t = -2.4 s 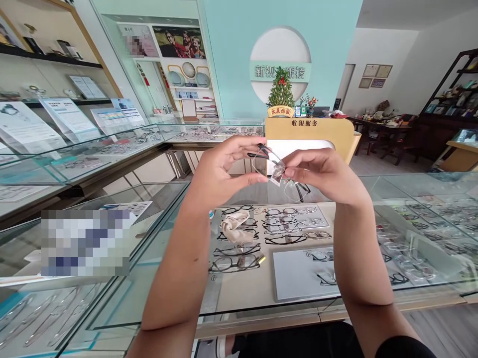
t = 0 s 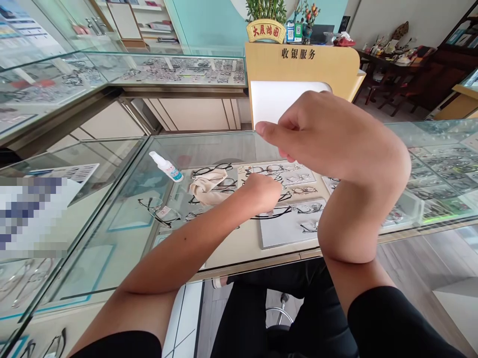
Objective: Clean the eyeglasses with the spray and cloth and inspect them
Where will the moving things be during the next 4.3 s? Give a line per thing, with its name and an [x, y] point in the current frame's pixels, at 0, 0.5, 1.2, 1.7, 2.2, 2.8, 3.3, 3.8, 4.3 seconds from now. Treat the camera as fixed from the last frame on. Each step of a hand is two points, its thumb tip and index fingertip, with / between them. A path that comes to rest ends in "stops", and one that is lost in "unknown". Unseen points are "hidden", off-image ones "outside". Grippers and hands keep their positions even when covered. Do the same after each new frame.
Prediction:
black-framed eyeglasses: [278, 197] [274, 196] [260, 167] [222, 35] [218, 29] [227, 39] [230, 38] [189, 15] [201, 21]
left hand: [262, 209]/[266, 211] [262, 191]/[267, 195] [258, 163]/[255, 169] [226, 40]/[224, 77] [211, 30]/[218, 69] [217, 55]/[219, 88] [225, 51]/[224, 85] [171, 2]/[184, 51] [206, 46]/[208, 79]
right hand: [245, 132]/[299, 148] [246, 131]/[284, 146] [261, 121]/[288, 146] [229, 48]/[244, 86] [238, 46]/[247, 84] [328, 5]/outside [253, 64]/[268, 41] [273, 77]/[273, 90] [203, 100]/[185, 71]

